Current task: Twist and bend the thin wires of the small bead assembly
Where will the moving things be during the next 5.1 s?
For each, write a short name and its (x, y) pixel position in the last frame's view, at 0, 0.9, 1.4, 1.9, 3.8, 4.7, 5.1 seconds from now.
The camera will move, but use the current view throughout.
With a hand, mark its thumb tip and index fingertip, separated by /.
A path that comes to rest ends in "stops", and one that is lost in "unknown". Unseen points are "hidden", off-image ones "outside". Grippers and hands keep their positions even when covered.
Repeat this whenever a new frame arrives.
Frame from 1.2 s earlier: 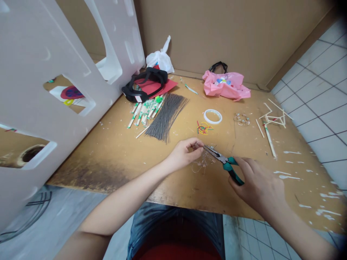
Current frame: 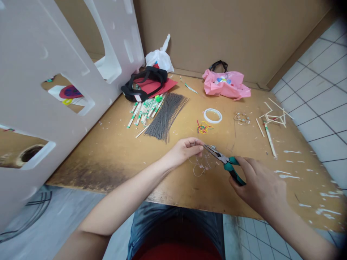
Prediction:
teal-handled needle-nose pliers: (226, 162) (227, 161) (227, 151) (245, 148) stops
small wire and bead assembly: (203, 161) (201, 157) (201, 150) (203, 153) (200, 157) stops
single thin wire: (235, 130) (235, 130) (235, 130) (235, 130) (237, 130) (206, 146) (208, 147)
left hand: (206, 148)/(204, 147) (204, 149)/(202, 150) (198, 137)/(195, 141) (202, 139)/(200, 144) (192, 141)/(193, 139) (201, 147)/(201, 151) (209, 144)/(204, 146)
right hand: (231, 170)/(236, 159) (232, 173)/(233, 159) (229, 158)/(230, 148) (214, 148)/(209, 142) (233, 126)/(235, 126) (211, 150)/(209, 151) (209, 150)/(211, 148)

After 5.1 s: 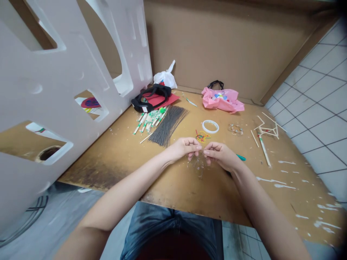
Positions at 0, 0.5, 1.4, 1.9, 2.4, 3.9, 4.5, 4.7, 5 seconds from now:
single thin wire: (202, 150) (201, 147) (201, 145) (200, 145) (201, 145) hidden (195, 146) (203, 149) (197, 155)
left hand: (204, 147)/(200, 150) (201, 149)/(199, 151) (196, 149)/(194, 150) (195, 147)/(193, 146) (199, 150)/(196, 150) (183, 148)/(182, 149) (184, 151)/(189, 151) (187, 155)/(193, 156) (186, 158)/(191, 160)
right hand: (203, 153)/(206, 153) (203, 154)/(204, 156) (204, 149)/(204, 150) (203, 147)/(202, 148) (204, 147)/(203, 147) (236, 136)/(237, 136) (228, 137)/(225, 135) (212, 143)/(207, 144) (204, 156)/(205, 161)

